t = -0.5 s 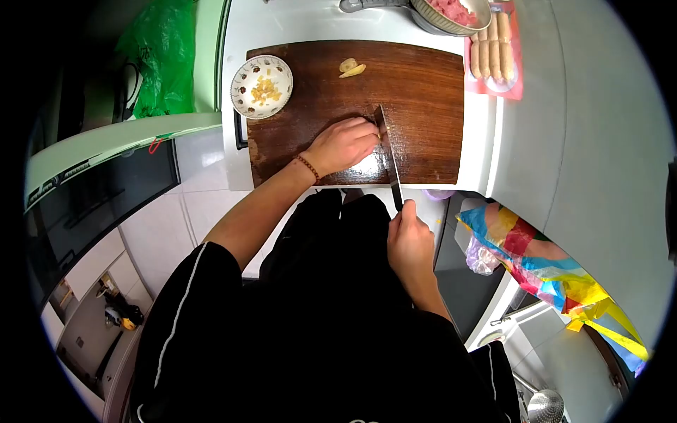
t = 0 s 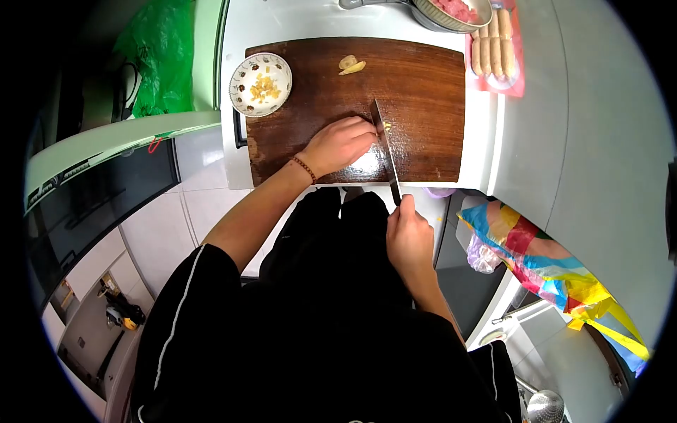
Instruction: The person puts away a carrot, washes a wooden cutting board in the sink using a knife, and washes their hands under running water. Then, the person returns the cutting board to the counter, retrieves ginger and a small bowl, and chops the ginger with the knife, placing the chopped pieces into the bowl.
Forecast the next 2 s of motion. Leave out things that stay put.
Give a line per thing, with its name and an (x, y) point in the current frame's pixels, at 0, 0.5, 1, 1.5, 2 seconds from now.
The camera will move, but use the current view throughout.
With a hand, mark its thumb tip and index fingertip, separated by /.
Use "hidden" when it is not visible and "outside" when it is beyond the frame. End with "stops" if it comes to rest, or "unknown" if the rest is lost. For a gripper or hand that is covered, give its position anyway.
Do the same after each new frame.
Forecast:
kitchen cleaver: (386, 150) (384, 142) (385, 136) (377, 129) (378, 131)
right hand: (395, 210)/(403, 210) (396, 204)/(403, 204) (395, 200)/(403, 197) (388, 192)/(396, 190) (389, 195)/(396, 194)

